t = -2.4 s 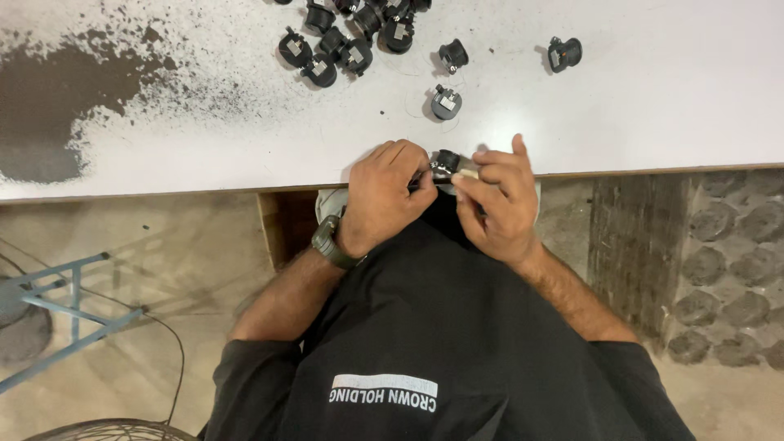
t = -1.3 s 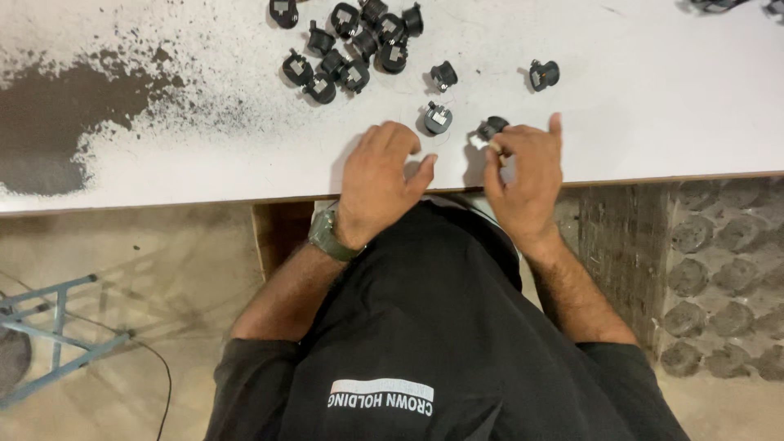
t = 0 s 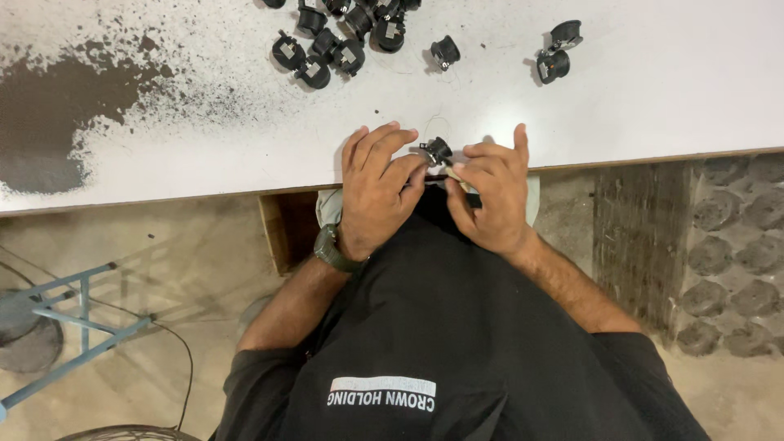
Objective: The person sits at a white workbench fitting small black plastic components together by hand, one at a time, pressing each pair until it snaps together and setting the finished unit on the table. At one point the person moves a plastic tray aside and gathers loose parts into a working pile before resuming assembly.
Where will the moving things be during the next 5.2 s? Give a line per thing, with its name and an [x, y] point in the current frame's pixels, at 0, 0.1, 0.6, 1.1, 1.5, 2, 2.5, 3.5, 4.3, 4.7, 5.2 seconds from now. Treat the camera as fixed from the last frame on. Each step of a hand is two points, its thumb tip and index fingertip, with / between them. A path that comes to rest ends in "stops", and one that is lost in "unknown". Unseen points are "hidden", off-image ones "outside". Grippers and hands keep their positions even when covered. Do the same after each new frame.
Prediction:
small blade with taped handle: [452, 173] [449, 177] [454, 185] [455, 186] [449, 189] [480, 143] [462, 137] [458, 140] [459, 193] [465, 192] [515, 116]
black plastic bobbin: [437, 151] [437, 152] [436, 152] [436, 150] [432, 153] [441, 152] [438, 158] [439, 162] [445, 163] [452, 160] [571, 84]
left hand: [420, 168]/[419, 161] [419, 168]/[419, 161] [422, 170]/[424, 167] [420, 166]/[420, 161] [420, 167]/[420, 162] [418, 162]/[417, 139] [425, 164]/[425, 153] [426, 168]/[426, 158] [427, 171]/[424, 166] [435, 172]/[432, 165] [434, 65]/[463, 37]
right hand: [454, 179]/[455, 168] [447, 180]/[453, 171] [443, 179]/[446, 172] [445, 177]/[447, 174] [442, 177]/[441, 179] [466, 171]/[465, 157] [442, 174]/[451, 151] [441, 182]/[451, 157] [450, 190]/[454, 180] [458, 179]/[458, 171] [521, 134]/[512, 123]

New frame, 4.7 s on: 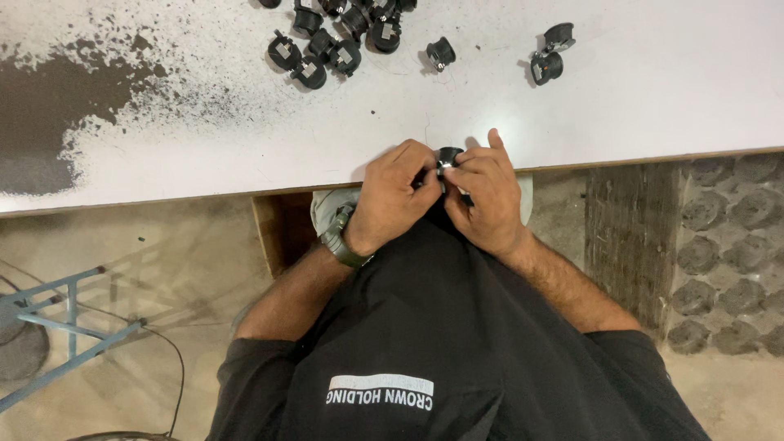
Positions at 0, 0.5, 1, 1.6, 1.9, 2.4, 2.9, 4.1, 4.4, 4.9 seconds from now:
small blade with taped handle: [462, 191] [510, 116] [445, 129] [455, 135] [476, 156] [445, 183] [448, 188] [440, 177] [470, 126] [455, 132]
black plastic bobbin: [448, 159] [564, 85] stops
black plastic bobbin: [440, 54] [439, 44] [426, 154] [429, 153] [433, 158] [431, 157] stops
left hand: [432, 171]/[429, 164] [430, 65]/[459, 38] [422, 176]/[422, 136] [413, 181]/[410, 171] [429, 190]/[410, 170] [417, 175]/[415, 165] [421, 175]/[422, 171] [413, 170]/[408, 158] [433, 174]/[418, 145] [412, 176]/[403, 156]
right hand: [454, 178]/[455, 170] [516, 133]/[507, 123] [427, 174]/[437, 141] [432, 171]/[449, 152] [456, 174]/[462, 165] [442, 185]/[443, 174] [437, 184]/[440, 175] [448, 181]/[444, 181] [451, 172]/[460, 143] [435, 168]/[446, 147]

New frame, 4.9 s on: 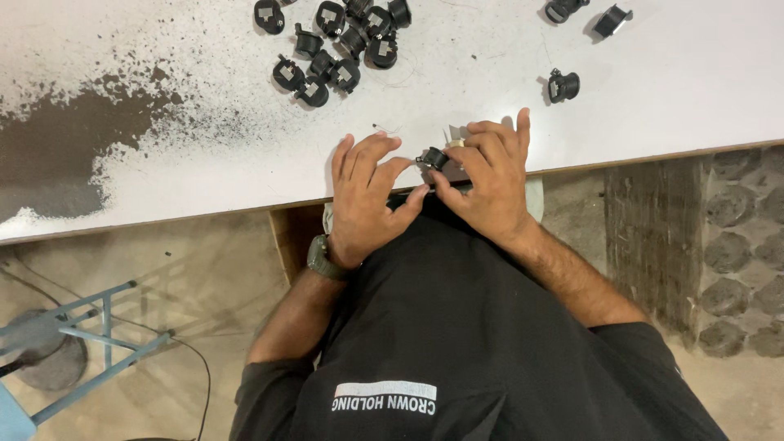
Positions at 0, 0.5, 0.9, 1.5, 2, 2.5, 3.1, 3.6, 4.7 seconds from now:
small blade with taped handle: [457, 138] [448, 142] [453, 140] [454, 194] [476, 142] [481, 140] [443, 148] [447, 154] [449, 161]
black plastic bobbin: [432, 159] [430, 165] [432, 165] [429, 165] [456, 125] [563, 39] stops
black plastic bobbin: [312, 92] [312, 92] [312, 92] [312, 92] [312, 92] [342, 110] [423, 175] [426, 182] [429, 186]
left hand: [416, 184]/[406, 165] [417, 174]/[419, 167] [410, 173]/[407, 168] [423, 178]/[416, 172] [408, 154]/[393, 150] [356, 124]/[336, 98] [412, 189]/[418, 156] [412, 179]/[413, 170] [409, 192]/[408, 184]
right hand: [439, 175]/[448, 154] [435, 181]/[441, 158] [439, 180]/[445, 158] [448, 191]/[448, 184] [480, 150]/[482, 141] [483, 158]/[473, 151] [435, 190]/[434, 165] [441, 194]/[439, 172] [437, 200]/[448, 182]

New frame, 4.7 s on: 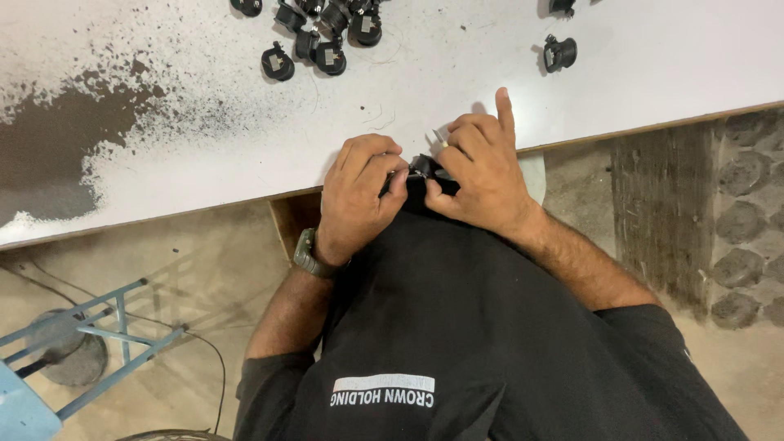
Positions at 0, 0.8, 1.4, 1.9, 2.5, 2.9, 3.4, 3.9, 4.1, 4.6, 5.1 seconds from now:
small blade with taped handle: [442, 140] [440, 137] [459, 119] [450, 179] [522, 80] [455, 121] [446, 122] [461, 134] [443, 168] stops
black plastic bobbin: [421, 167] [418, 165] [426, 153] [431, 154] [518, 47] [547, 12] stops
black plastic bobbin: [277, 64] [277, 64] [277, 64] [277, 64] [277, 64] [362, 94] [422, 144] [420, 141] stops
left hand: [402, 175]/[399, 165] [397, 167]/[394, 156] [410, 163]/[403, 155] [420, 170]/[411, 166] [363, 97]/[327, 90] [385, 95]/[360, 81] [408, 163]/[417, 129] [409, 160]/[407, 149] stops
right hand: [432, 181]/[442, 162] [433, 180]/[437, 158] [446, 167]/[449, 141] [444, 175]/[443, 167] [512, 95]/[517, 81] [456, 149]/[447, 134] [432, 166]/[442, 138] [445, 162]/[448, 145] [440, 168]/[443, 157] stops

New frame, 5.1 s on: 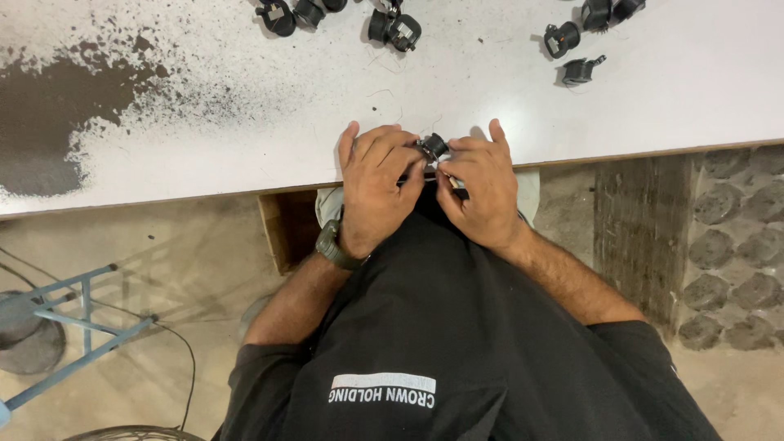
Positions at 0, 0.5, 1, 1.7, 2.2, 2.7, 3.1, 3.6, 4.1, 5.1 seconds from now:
small blade with taped handle: [452, 181] [447, 186] [465, 120] [454, 130] [454, 132] [445, 135] [447, 136] [449, 134] [454, 189] [499, 117]
black plastic bobbin: [432, 147] [431, 150] [430, 140] [433, 151] [431, 151] [425, 159] [427, 157] [427, 157] [440, 158] [574, 26]
left hand: [417, 164]/[417, 157] [417, 164]/[419, 156] [412, 144]/[408, 133] [418, 157]/[419, 145] [409, 162]/[408, 157] [409, 149]/[407, 145] [406, 167]/[408, 164] [405, 166]/[400, 160] [425, 169]/[416, 165] [417, 38]/[376, 37]
right hand: [443, 173]/[447, 170] [441, 170]/[438, 173] [446, 161]/[454, 137] [431, 166]/[441, 143] [429, 168]/[442, 147] [429, 176]/[433, 151] [425, 174]/[436, 150] [430, 174]/[439, 149] [444, 183]/[450, 174] [503, 129]/[509, 116]

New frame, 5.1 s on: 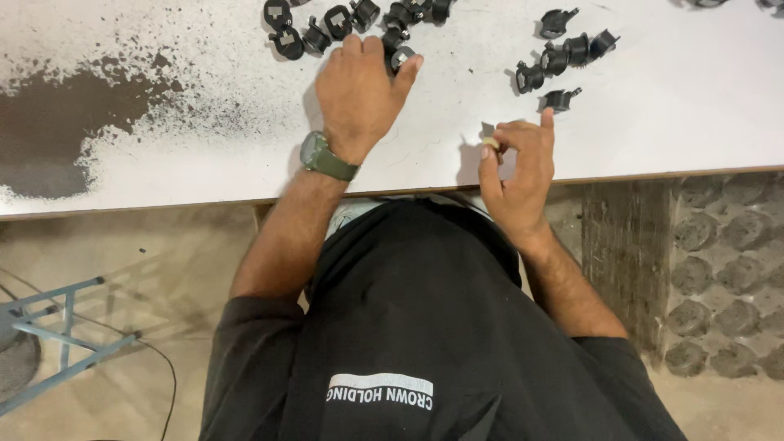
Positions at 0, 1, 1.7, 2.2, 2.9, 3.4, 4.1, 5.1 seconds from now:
small blade with taped handle: [490, 137] [462, 146] [478, 160] [445, 191] [444, 198] [445, 198] [439, 196] [448, 153]
black plastic bobbin: [402, 60] [451, 164] [429, 166] [432, 166] [430, 168] [429, 167] [425, 167] [430, 172]
left hand: [416, 66]/[378, 63] [441, 181]/[437, 169] [418, 203]/[415, 177] [420, 181]/[419, 172] [419, 183]/[418, 177] [415, 183]/[415, 176] [413, 178]/[412, 173] [406, 182]/[405, 177]
right hand: [494, 149]/[499, 137] [445, 185]/[456, 160] [463, 180]/[468, 168] [444, 193]/[448, 182] [438, 194]/[441, 184] [438, 194]/[442, 188] [437, 190]/[435, 187] [430, 189]/[440, 167]

